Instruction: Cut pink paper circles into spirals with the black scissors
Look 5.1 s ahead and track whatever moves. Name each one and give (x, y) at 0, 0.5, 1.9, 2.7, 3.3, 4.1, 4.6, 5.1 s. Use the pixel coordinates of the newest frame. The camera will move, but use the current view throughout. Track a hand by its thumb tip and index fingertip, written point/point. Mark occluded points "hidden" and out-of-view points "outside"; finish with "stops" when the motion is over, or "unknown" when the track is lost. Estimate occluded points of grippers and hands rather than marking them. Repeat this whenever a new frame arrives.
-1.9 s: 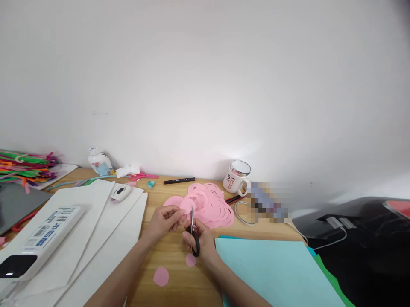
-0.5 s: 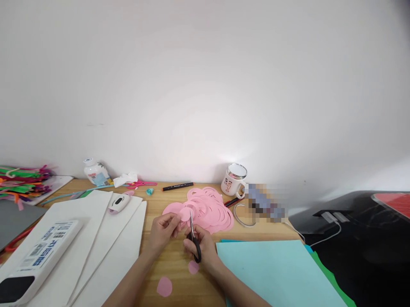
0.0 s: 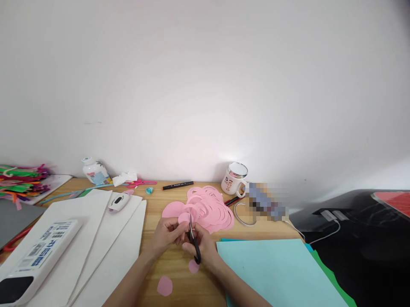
black-handled scissors: (193, 238) (193, 238) (192, 237) (192, 238) (192, 238) (192, 239) (192, 236) (208, 223)
small pink paper offcut: hidden hidden hidden hidden hidden hidden (182, 219) (200, 302)
left hand: (190, 222)/(181, 239) (185, 219)/(179, 235) (182, 218)/(178, 228) (188, 225)/(185, 233) (182, 219)/(179, 226) (188, 224)/(182, 238) (186, 224)/(177, 239) (182, 227)/(176, 231)
right hand: (181, 249)/(187, 235) (181, 246)/(188, 237) (179, 248)/(187, 238) (179, 251)/(187, 237) (178, 248)/(187, 238) (179, 251)/(185, 238) (180, 243)/(187, 238) (194, 222)/(201, 215)

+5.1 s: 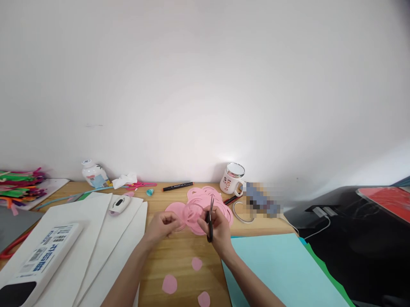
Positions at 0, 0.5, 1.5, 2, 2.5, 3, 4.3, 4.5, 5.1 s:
black-handled scissors: (210, 221) (201, 208) (232, 175) (219, 200) (215, 213) (210, 218) (207, 224) (205, 227) (199, 238)
pink paper spiral: (192, 217) (195, 212) (204, 182) (206, 207) (201, 209) (201, 209) hidden hidden hidden
large pink paper circle: (175, 211) (175, 211) (175, 211) (175, 211) (175, 211) (176, 217) (191, 218) (192, 220) (184, 212)
left hand: (184, 226)/(178, 231) (180, 229)/(181, 220) (178, 228)/(181, 220) (175, 228)/(181, 220) (174, 224)/(179, 222) (172, 222)/(177, 220) (191, 221)/(184, 231) (192, 221)/(181, 241) (186, 215)/(179, 234)
right hand: (196, 220)/(203, 214) (200, 210)/(200, 207) (217, 176)/(223, 174) (212, 200)/(216, 196) (210, 215)/(211, 210) (207, 221)/(207, 214) (195, 224)/(201, 223) (193, 228)/(199, 226) (187, 250)/(190, 236)

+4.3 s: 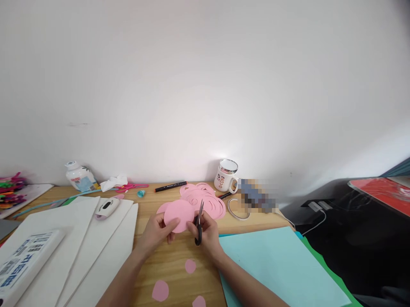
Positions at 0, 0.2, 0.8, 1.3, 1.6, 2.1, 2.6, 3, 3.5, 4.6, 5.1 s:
black-handled scissors: (199, 223) (197, 227) (190, 238) stops
large pink paper circle: (179, 216) (179, 218) (169, 207) (173, 214) stops
left hand: (182, 221)/(176, 232) (183, 221)/(173, 244) (177, 214)/(170, 236) (183, 220)/(174, 238) (183, 221)/(175, 237) (184, 221)/(177, 236) (184, 223)/(179, 237) (184, 222)/(180, 236) (186, 225)/(177, 238) (185, 224)/(176, 235) (185, 225)/(179, 228)
right hand: (186, 224)/(194, 223) (184, 228)/(192, 227) (177, 252)/(182, 237) (181, 247)/(185, 235) (181, 243)/(185, 236) (177, 246)/(186, 238) (182, 243)/(186, 239) (180, 242)/(184, 237) (180, 243)/(184, 239) (179, 243)/(185, 237) (179, 242)/(186, 237)

